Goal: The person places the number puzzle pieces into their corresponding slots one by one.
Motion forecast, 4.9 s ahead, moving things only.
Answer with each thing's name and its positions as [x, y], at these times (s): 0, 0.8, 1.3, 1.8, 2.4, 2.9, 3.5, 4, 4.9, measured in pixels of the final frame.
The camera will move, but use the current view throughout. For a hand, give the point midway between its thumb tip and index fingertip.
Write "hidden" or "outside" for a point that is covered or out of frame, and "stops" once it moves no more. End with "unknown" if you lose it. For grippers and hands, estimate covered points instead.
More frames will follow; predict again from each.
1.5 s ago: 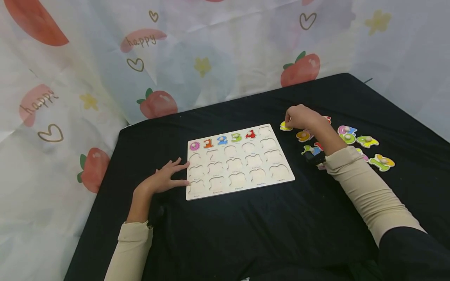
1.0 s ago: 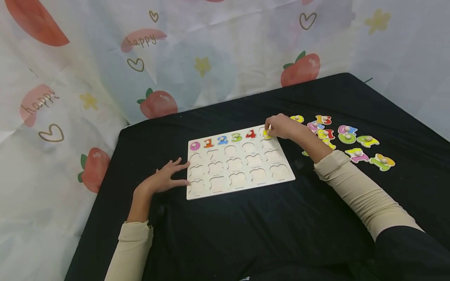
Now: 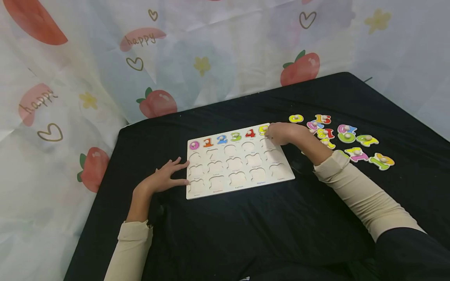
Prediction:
orange number 6 puzzle piece: [304, 136] [304, 136] [304, 136] [300, 134] [288, 133] [277, 136] [259, 142] [239, 143] [199, 158]
right hand: [276, 139] [286, 129] [314, 135] [313, 135] [302, 134] [287, 135] [266, 141] [246, 141] [204, 154]

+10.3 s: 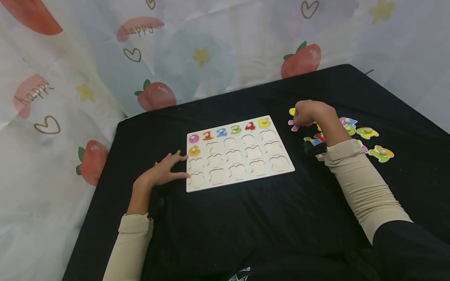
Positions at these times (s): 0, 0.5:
pink number 7 puzzle piece: [295, 125] [271, 133]
right hand: [308, 123] [282, 132]

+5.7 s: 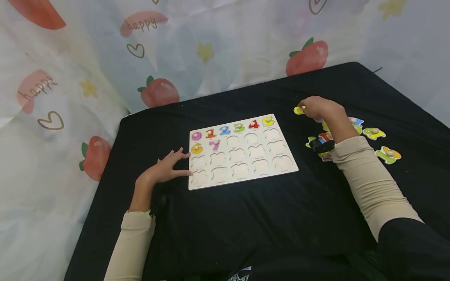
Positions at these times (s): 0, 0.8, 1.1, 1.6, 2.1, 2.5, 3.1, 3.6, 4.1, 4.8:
yellow number 8 puzzle piece: hidden [295, 118] [290, 117] [271, 125] [248, 143] [248, 143] [241, 142] [233, 142] stops

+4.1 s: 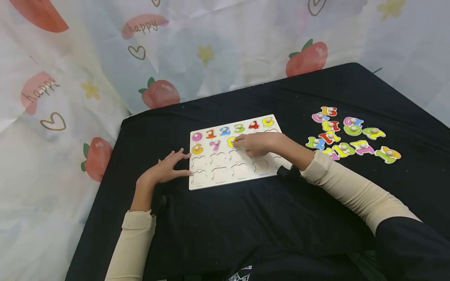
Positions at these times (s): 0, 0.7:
right hand: [247, 150] [272, 125]

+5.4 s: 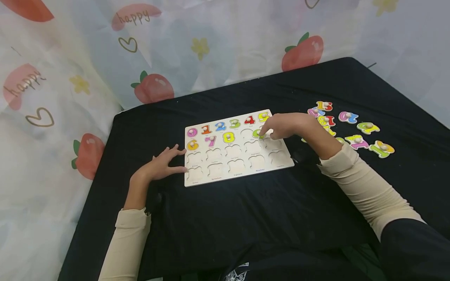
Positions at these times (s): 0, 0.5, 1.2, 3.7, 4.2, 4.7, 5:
green number 9 puzzle piece: [259, 133] [248, 133] stops
blue and pink number 10 puzzle piece: [316, 112] [316, 112] [316, 112] hidden [278, 121] [268, 131] [269, 131]
right hand: [274, 139] [263, 141] [257, 142] unknown

